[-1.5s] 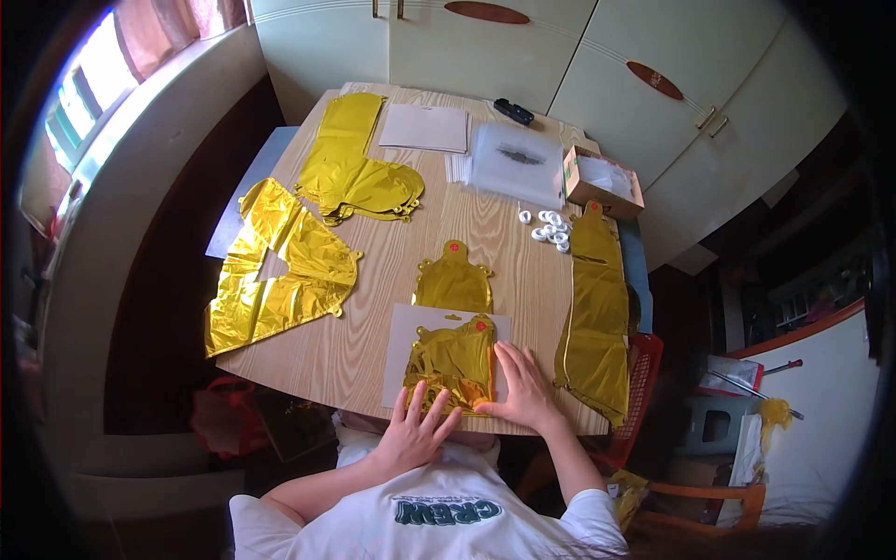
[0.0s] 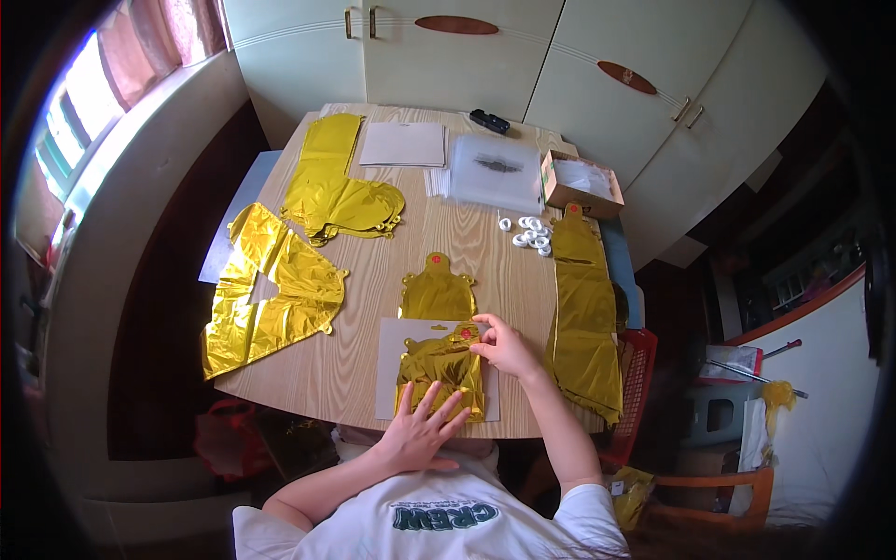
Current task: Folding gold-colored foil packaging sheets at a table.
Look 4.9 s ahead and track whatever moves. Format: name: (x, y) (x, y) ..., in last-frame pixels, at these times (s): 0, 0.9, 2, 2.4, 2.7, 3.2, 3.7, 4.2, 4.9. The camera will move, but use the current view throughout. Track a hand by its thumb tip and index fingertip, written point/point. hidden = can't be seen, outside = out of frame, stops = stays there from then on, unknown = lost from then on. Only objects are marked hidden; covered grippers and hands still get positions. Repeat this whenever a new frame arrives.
right hand: (470, 346)/(475, 320) (470, 399)/(471, 370) (459, 337)/(461, 309) (419, 420)/(399, 391) (417, 409)/(395, 377) (454, 411)/(453, 369) (467, 419)/(486, 367) (480, 412)/(486, 370) (470, 412)/(489, 365)

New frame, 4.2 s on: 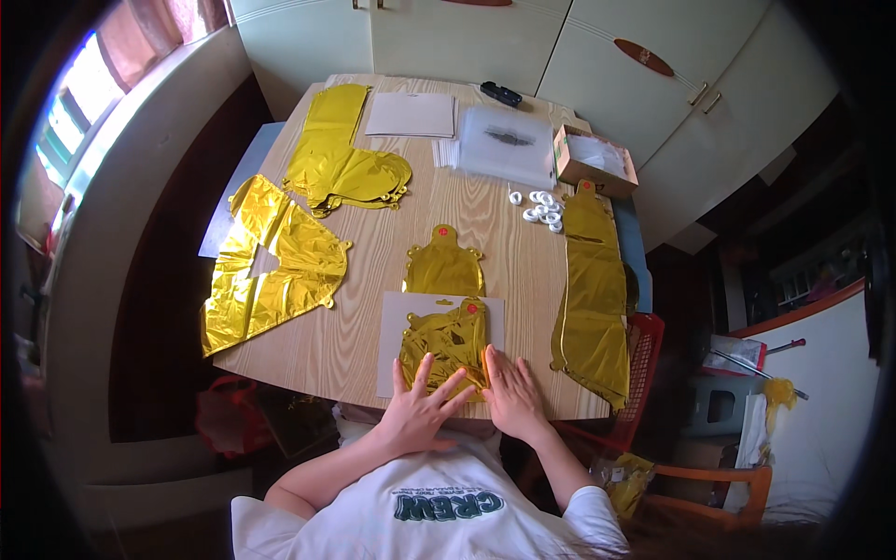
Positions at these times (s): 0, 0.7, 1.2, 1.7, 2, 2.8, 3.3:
white cardboard card with hang slot: (441, 346) (441, 346) (441, 346) (443, 344) (444, 344) (561, 245) (531, 318)
right hand: (484, 392)/(492, 348) (474, 391)/(495, 343) (481, 369)/(501, 332) (481, 320)/(495, 301) (492, 303)/(498, 292) (632, 271)/(635, 257) (612, 353)/(613, 350)

